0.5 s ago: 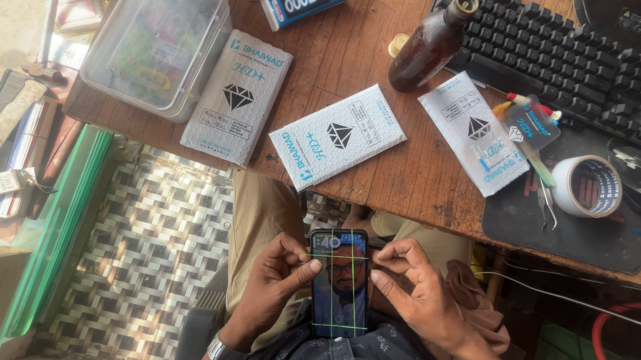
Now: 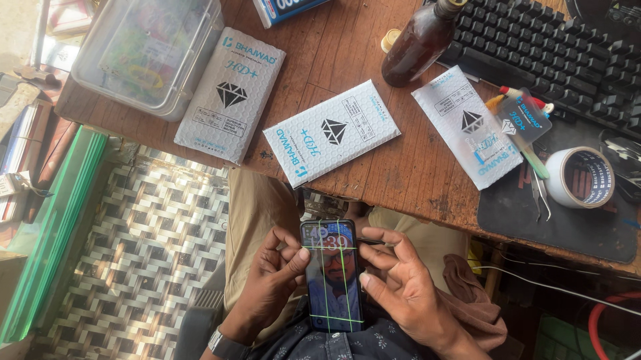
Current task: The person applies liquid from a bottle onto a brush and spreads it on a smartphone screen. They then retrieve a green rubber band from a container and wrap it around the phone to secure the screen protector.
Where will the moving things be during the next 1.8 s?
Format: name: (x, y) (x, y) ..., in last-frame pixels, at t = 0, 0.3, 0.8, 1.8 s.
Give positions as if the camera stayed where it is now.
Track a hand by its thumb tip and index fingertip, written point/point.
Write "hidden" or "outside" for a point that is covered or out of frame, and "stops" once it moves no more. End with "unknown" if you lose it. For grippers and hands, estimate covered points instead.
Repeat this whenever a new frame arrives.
smartphone wrapped with green rubber bands: (333, 276) (326, 268) (363, 225) (350, 182)
left hand: (306, 251)/(297, 246) (295, 245)/(306, 227) (342, 235)/(340, 192) (304, 169)/(319, 150)
right hand: (366, 279)/(365, 234) (354, 283)/(370, 216) (339, 290)/(358, 212) (336, 240)/(379, 142)

